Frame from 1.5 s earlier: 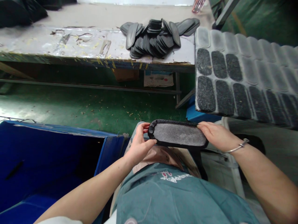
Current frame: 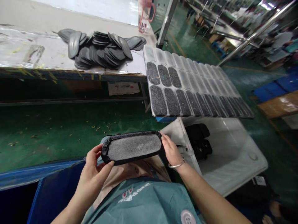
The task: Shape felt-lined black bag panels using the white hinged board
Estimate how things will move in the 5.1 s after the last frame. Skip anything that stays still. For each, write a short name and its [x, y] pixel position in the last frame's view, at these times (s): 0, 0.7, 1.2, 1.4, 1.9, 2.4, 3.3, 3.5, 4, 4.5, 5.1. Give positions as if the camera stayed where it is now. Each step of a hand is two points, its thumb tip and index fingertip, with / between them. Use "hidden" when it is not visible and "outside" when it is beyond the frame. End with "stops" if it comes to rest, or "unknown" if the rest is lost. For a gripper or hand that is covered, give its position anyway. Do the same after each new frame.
felt-lined black oval bag panel: [132, 147] [132, 147] [133, 148] [133, 147] [136, 146] [140, 146] stops
right hand: [163, 137]/[156, 132] [162, 145]/[162, 136] [158, 129]/[151, 129] [155, 132]/[150, 130] [150, 133]/[151, 135] stops

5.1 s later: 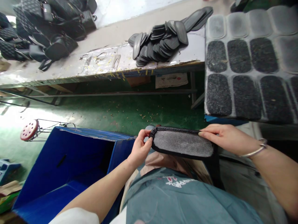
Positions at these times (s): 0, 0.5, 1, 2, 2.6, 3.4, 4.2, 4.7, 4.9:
felt-lined black oval bag panel: [183, 143] [183, 142] [178, 142] [176, 142] stops
left hand: [154, 138]/[153, 133] [155, 137]/[153, 134] [157, 149]/[153, 132] [157, 146]/[152, 131] unknown
right hand: [200, 134]/[198, 136] [200, 134]/[198, 135] [211, 142]/[205, 129] [215, 136]/[202, 131] [212, 153]/[213, 135] [180, 153]/[204, 125] [199, 131]/[191, 130] [213, 143]/[206, 132] [211, 139]/[205, 132]

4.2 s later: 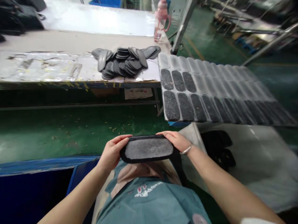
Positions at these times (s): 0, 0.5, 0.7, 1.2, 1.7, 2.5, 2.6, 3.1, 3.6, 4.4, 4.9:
left hand: [131, 139]/[133, 137] [130, 139]/[132, 136] [130, 138]/[132, 136] [129, 139]/[132, 137] [130, 138]/[132, 136] [130, 139]/[132, 136] [130, 139]/[132, 136] [128, 138]/[132, 136] [130, 138]/[132, 135] [148, 168]/[148, 137] [144, 162]/[145, 143]
right hand: [164, 135]/[159, 136] [174, 143]/[169, 135] [173, 140]/[169, 135] [167, 139]/[164, 137] unknown

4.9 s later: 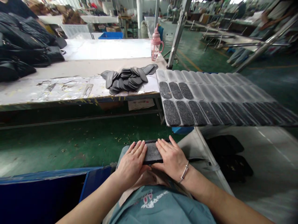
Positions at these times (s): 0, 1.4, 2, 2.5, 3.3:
left hand: [148, 166]/[148, 147] [140, 168]/[139, 147] [136, 142]/[138, 141] [128, 152]/[132, 143] [131, 153]/[128, 145]
right hand: [152, 164]/[155, 143] [165, 156]/[161, 141] [173, 138]/[165, 139] [173, 140]/[166, 141] [172, 138]/[165, 140]

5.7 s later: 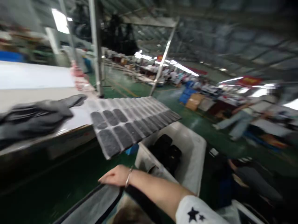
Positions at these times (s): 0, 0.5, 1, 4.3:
felt-lined black oval bag panel: [93, 205] [89, 207] [85, 209] [93, 206]

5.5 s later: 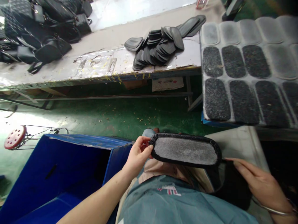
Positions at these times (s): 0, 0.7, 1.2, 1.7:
felt-lined black oval bag panel: [185, 150] [178, 150] stops
plain black oval leather piece: [231, 184] [235, 179] [246, 188] [248, 189]
right hand: [234, 165]/[227, 160] [214, 145]/[209, 146] [212, 144]/[230, 154] [211, 146]/[228, 149]

